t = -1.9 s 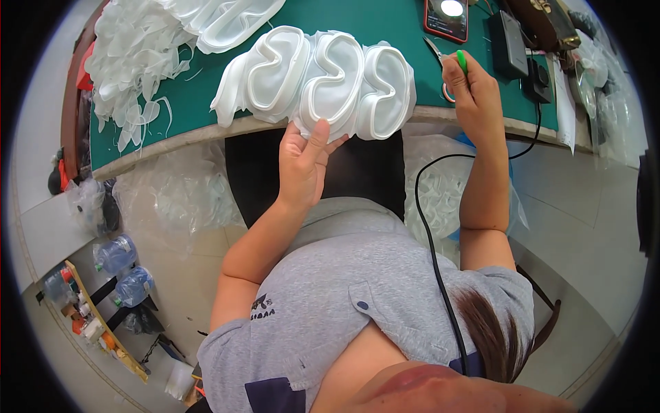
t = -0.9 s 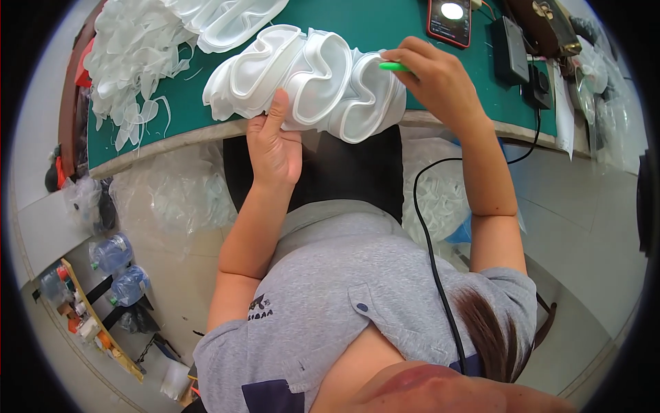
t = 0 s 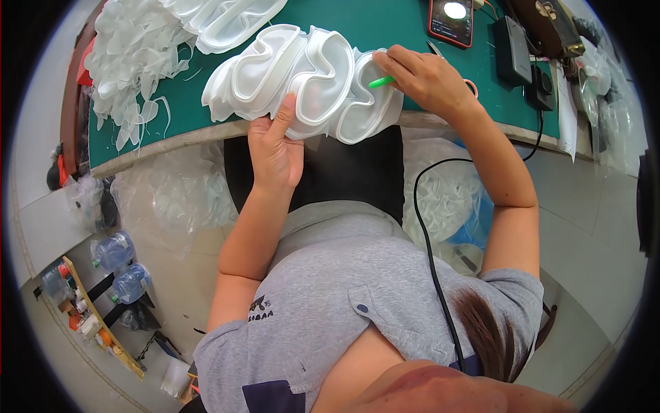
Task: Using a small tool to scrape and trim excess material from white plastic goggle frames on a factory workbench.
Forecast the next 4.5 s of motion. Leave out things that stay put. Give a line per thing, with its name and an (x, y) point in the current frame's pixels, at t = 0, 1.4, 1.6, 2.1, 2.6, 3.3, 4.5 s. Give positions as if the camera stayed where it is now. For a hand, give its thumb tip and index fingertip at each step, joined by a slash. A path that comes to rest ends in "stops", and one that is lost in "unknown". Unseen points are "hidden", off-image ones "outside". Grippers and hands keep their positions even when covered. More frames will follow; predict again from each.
white plastic goggle frame sheet: (307, 83) (320, 74) (318, 74) (315, 81) (308, 80) (306, 83) (306, 76)
green-handled scraping tool: (384, 82) (384, 81) (393, 86) (461, 75) (449, 77) (432, 81) (370, 144)
left hand: (288, 96)/(283, 73) (334, 78)/(349, 71) (320, 78)/(341, 72) (311, 88)/(325, 74) (266, 84)/(295, 62) (309, 121)/(309, 78) (308, 121)/(298, 88)
right hand: (391, 80)/(374, 55) (389, 77)/(378, 55) (393, 78)/(382, 55) (440, 42)/(438, 28) outside (391, 93)/(390, 79) (337, 123)/(332, 113)

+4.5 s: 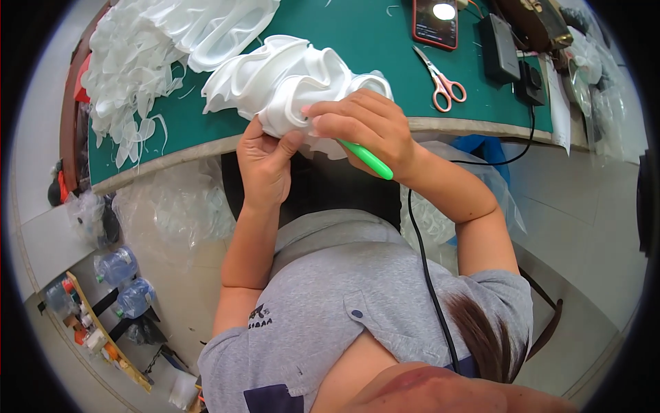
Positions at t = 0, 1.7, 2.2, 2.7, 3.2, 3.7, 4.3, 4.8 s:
white plastic goggle frame sheet: (294, 91) (303, 88) (307, 86) (298, 85) (300, 83) (311, 83) (306, 91) (299, 96)
green-handled scraping tool: (359, 154) (339, 157) (352, 144) (360, 142) (346, 147) (361, 133) (396, 99) (365, 136)
left hand: (299, 134)/(287, 102) (291, 132)/(283, 112) (288, 126)/(281, 110) (294, 123)/(297, 99) (302, 122)/(288, 94) (304, 125)/(299, 101) (299, 126)/(294, 88) (317, 174)/(297, 103)
right hand: (326, 135)/(320, 126) (322, 144)/(322, 134) (321, 132)/(320, 125) (325, 128)/(324, 120) (318, 126)/(312, 113) (333, 106)/(340, 104) (367, 78)/(360, 69) (335, 115)/(329, 98)

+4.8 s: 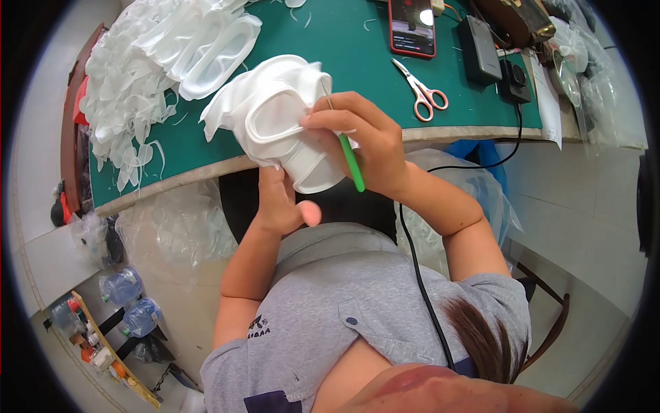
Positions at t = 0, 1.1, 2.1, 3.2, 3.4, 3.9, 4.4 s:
white plastic goggle frame sheet: (284, 119) (271, 134) (284, 123) (306, 131) (307, 130) (306, 133) (302, 124)
green-handled scraping tool: (348, 153) (365, 149) (342, 159) (441, 103) (446, 99) (422, 108) (388, 174)
pink-handled scissors: (419, 89) (419, 89) (419, 89) (419, 93) (421, 79) (407, 94) (352, 165)
left hand: (304, 192)/(284, 125) (295, 161)/(270, 127) (251, 135)/(287, 119) (278, 153)/(291, 133) (278, 152)/(288, 132) (285, 158)/(291, 138) (294, 148)/(284, 115)
right hand: (320, 134)/(310, 120) (317, 156)/(318, 146) (314, 143)/(298, 129) (430, 107)/(445, 92) (433, 107)/(443, 94) (422, 114)/(425, 98) (375, 187)/(368, 162)

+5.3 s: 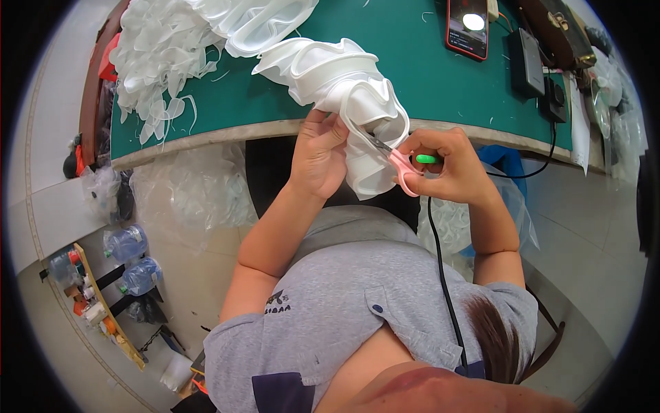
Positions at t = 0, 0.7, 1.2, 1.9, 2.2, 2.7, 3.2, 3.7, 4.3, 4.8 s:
white plastic goggle frame sheet: (353, 100) (354, 101) (353, 101) (350, 99) (350, 100) (354, 101) (354, 101) (345, 81) (359, 93) (355, 90)
green-handled scraping tool: (426, 159) (425, 157) (424, 156) (420, 156) (420, 155) (463, 122) (438, 92) (541, 76) (450, 60) (536, 132)
pink-handled scissors: (393, 156) (393, 157) (394, 158) (387, 157) (388, 154) (437, 128) (396, 69) (533, 50) (425, 50) (528, 155)
thin white plastic offcut: hidden hidden hidden hidden hidden hidden (373, 79) (460, 42) (417, 82) (498, 184)
left hand: (345, 121)/(339, 88) (345, 125)/(343, 91) (341, 128)/(338, 94) (341, 130)/(338, 92) (342, 132)/(341, 94) (337, 129)/(342, 92) (335, 121)/(346, 96) (286, 110)/(304, 92) (338, 70)/(375, 55) (344, 82)/(371, 68)
right hand: (405, 179)/(407, 160) (407, 178)/(405, 160) (407, 178)/(404, 162) (401, 177)/(399, 161) (400, 173)/(398, 156) (426, 148)/(424, 124) (386, 79)/(398, 52) (507, 35)/(517, 33) (428, 69)/(430, 52) (530, 155)/(516, 122)

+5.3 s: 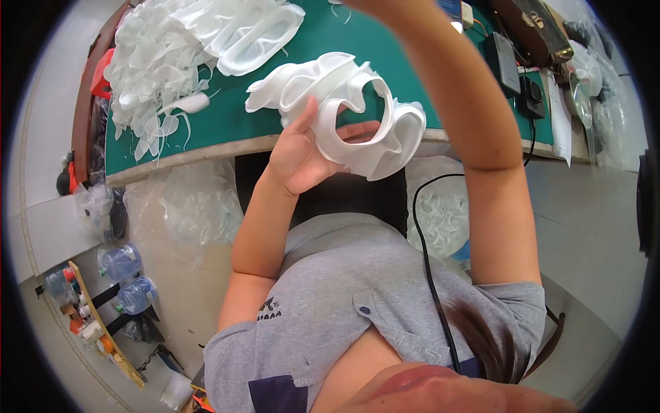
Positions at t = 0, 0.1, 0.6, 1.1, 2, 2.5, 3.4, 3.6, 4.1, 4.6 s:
white plastic goggle frame sheet: (340, 105) (329, 116) (337, 114) (333, 114) (329, 113) (309, 143) (297, 159) stops
green-handled scraping tool: (463, 96) (458, 92) (437, 79) (398, 80) (443, 93) (426, 89) (363, 101) (363, 104) (358, 106) (351, 114)
pink-handled scissors: (450, 110) (444, 105) (418, 89) (421, 90) (424, 91) (394, 71) (334, 94) (335, 95) (329, 96) (322, 102)
left hand: (304, 95)/(352, 103) (301, 97)/(354, 107) (301, 103)/(355, 110) (299, 102)/(354, 109) (299, 124)/(323, 119) (283, 107)/(301, 113) (289, 118)/(297, 129) (291, 121)/(298, 127) (289, 117)/(298, 124) (286, 116)/(297, 123)
right hand: outside outside (425, 85)/(430, 83) (387, 84)/(391, 78) (436, 102)/(439, 88) (413, 89)/(406, 68) (366, 81)/(320, 67) (364, 81)/(321, 68) (359, 81)/(317, 69) (356, 82)/(314, 74)

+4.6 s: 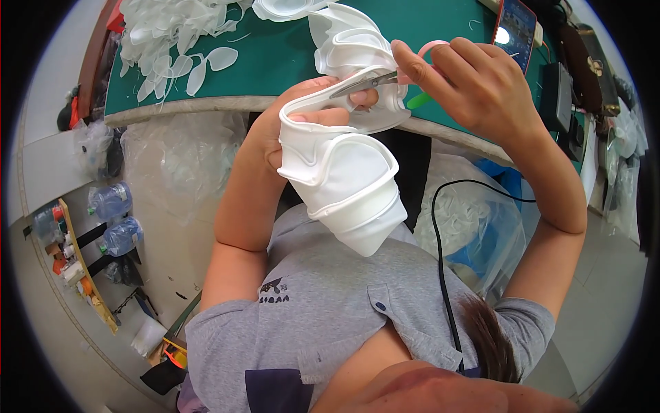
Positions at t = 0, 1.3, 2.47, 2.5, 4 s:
white plastic goggle frame sheet: (343, 132) (349, 133) (366, 113) (366, 112) (410, 68)
green-handled scraping tool: (418, 101) (478, 83) (462, 112) (448, 125) (487, 164)
pink-handled scissors: (394, 77) (454, 55) (466, 88) stops
left hand: (339, 78)/(353, 92) (350, 77)/(358, 86) (339, 64)/(359, 72) (338, 61)/(358, 70) (402, 130)/(410, 107)
right hand: (429, 67)/(391, 41) (468, 76)/(471, 58) (456, 113)/(448, 90) (444, 125)/(433, 100) (447, 155)/(451, 146)

